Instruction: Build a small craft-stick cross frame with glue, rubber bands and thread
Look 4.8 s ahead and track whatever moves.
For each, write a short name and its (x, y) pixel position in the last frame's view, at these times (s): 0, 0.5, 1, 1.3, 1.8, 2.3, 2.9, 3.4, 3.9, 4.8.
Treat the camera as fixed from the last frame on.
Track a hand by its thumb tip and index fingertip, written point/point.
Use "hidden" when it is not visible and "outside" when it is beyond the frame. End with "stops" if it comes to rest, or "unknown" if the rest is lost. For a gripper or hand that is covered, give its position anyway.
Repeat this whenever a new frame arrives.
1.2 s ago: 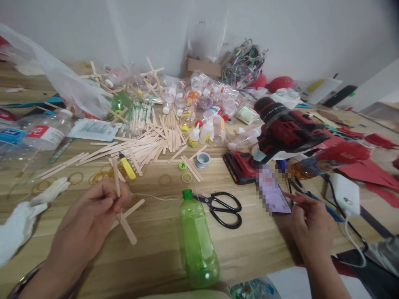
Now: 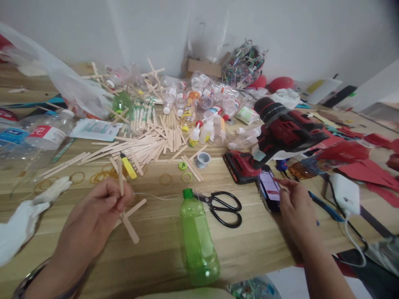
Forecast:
wooden stick with craft-stick cross: (122, 203) (128, 209) (132, 206) (133, 195) (138, 200) (139, 204) (143, 193) (143, 190) (142, 187) (135, 185)
thin pale thread: (159, 198) (159, 201) (140, 196) (143, 192) (141, 199) (142, 190) (144, 186) (145, 184) hidden hidden
left hand: (125, 192)/(115, 208) (130, 197)/(119, 209) (122, 197)/(116, 206) (123, 192)/(116, 197) (129, 195)/(116, 200) (124, 180)/(116, 188) (138, 189)/(148, 184) (134, 187)/(143, 187) (136, 187)/(139, 192) (143, 185)/(147, 185)
right hand: (281, 189)/(276, 183) (228, 199)/(218, 191) (161, 192)/(147, 205) (158, 192)/(152, 204) (157, 196)/(154, 209) (156, 191)/(149, 198) (149, 186)/(146, 192) (151, 186)/(150, 190) (150, 184)/(151, 189) (140, 201)/(142, 206)

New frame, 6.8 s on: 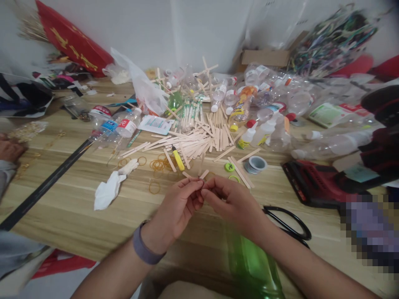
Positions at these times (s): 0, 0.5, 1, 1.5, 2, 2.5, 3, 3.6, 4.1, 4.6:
right hand: (204, 191)/(201, 198) (203, 196)/(201, 202) (202, 191)/(205, 197) (207, 184)/(212, 191) (209, 186)/(210, 193) (209, 186)/(210, 190) (212, 182)/(213, 187) (212, 183)/(213, 187) (211, 190)/(208, 190) (206, 195)/(207, 196)

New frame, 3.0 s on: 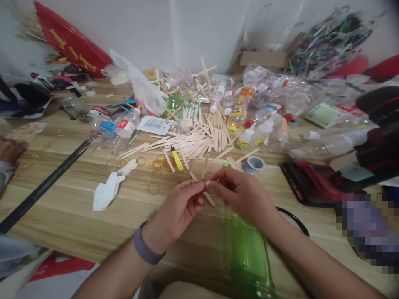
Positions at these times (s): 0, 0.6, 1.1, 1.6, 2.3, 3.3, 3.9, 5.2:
wooden stick with craft-stick cross: (203, 185) (201, 183) (199, 179) (204, 179) (210, 184) (211, 187) (212, 191) (210, 177)
left hand: (206, 185)/(207, 187) (205, 183)/(205, 183) (207, 183)/(203, 183) (208, 184)/(205, 183) (210, 187)/(205, 186) (210, 189)/(208, 193) (214, 194)/(211, 197) unknown
right hand: (210, 182)/(211, 187) (211, 183)/(211, 187) (209, 190)/(207, 190) (204, 195)/(205, 195) (214, 179)/(218, 185) (213, 180)/(220, 186) (214, 182)/(222, 187) (213, 192)/(209, 196)

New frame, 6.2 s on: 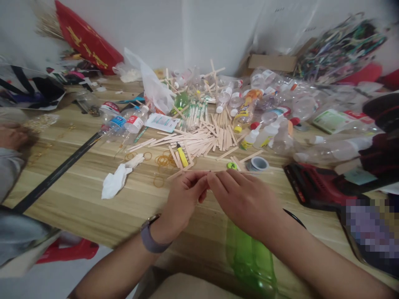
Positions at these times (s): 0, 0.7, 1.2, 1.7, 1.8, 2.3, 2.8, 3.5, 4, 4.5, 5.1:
wooden stick with craft-stick cross: (199, 173) (223, 189) (214, 180) (213, 180) (212, 180) (209, 178) (209, 178) (217, 197) (217, 192) (206, 187) (205, 202)
left hand: (214, 176)/(214, 184) (211, 185)/(215, 188) (215, 187)/(218, 192) (217, 183)/(214, 192) (217, 184)/(213, 193) (209, 187)/(214, 188) (215, 182)/(209, 189) (208, 189)/(208, 193) (209, 191)/(209, 195) (202, 181)/(197, 185) (200, 188)/(202, 198)
right hand: (218, 181)/(212, 186) (218, 186)/(216, 182) (219, 188)/(215, 188) (220, 186)/(217, 189) (219, 185)/(216, 191) (220, 186)/(217, 190) (217, 187)/(213, 186) (221, 174)/(226, 181) (220, 175)/(224, 184) (218, 179)/(219, 190) (219, 195)/(224, 209)

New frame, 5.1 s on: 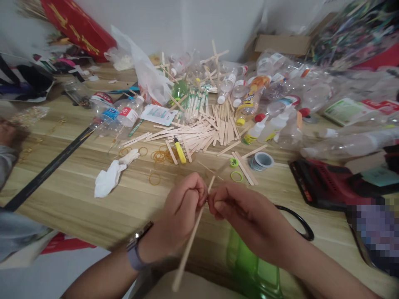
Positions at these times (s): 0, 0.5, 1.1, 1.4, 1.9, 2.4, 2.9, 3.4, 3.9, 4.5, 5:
wooden stick with craft-stick cross: (202, 209) (206, 214) (215, 211) (217, 206) (223, 194) (219, 197) (219, 202) (217, 206) (217, 210) (216, 204) (216, 198)
left hand: (197, 192)/(198, 204) (200, 197)/(203, 211) (207, 212)/(213, 228) (205, 209)/(214, 224) (193, 184)/(203, 175) (212, 193)/(219, 194) (213, 196)/(221, 201) (214, 206)/(218, 209) (208, 211)/(214, 213) (213, 202)/(214, 205) (214, 193)/(213, 197)
right hand: (218, 202)/(223, 220) (217, 204)/(217, 217) (212, 211)/(215, 220) (212, 209)/(219, 213) (218, 194)/(224, 202) (219, 198)/(225, 210) (227, 200)/(231, 211) (226, 205)/(226, 216) (226, 210)/(229, 219) (221, 200)/(227, 211) (216, 191)/(220, 204)

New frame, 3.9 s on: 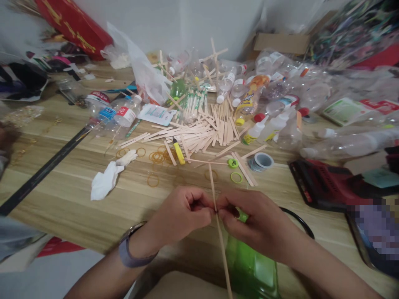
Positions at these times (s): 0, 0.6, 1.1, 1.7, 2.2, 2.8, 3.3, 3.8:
wooden stick with craft-stick cross: (217, 214) (216, 208) (216, 203) (222, 209) (218, 210) (216, 212) (211, 204) (213, 208)
thin pale thread: hidden hidden hidden hidden (220, 202) (218, 202) (215, 218) (217, 219)
left hand: (208, 215)/(214, 218) (213, 207)/(214, 210) (214, 197)/(213, 201) (222, 208)/(222, 210) (217, 203)/(216, 211) (214, 199)/(214, 211) (214, 194)/(212, 202) (220, 199)/(213, 207)
right hand: (226, 214)/(229, 225) (221, 205)/(228, 217) (216, 195)/(220, 209) (215, 211)/(218, 222) (209, 210)/(218, 222) (217, 194)/(217, 203) (223, 196)/(211, 193) (223, 201)/(207, 198)

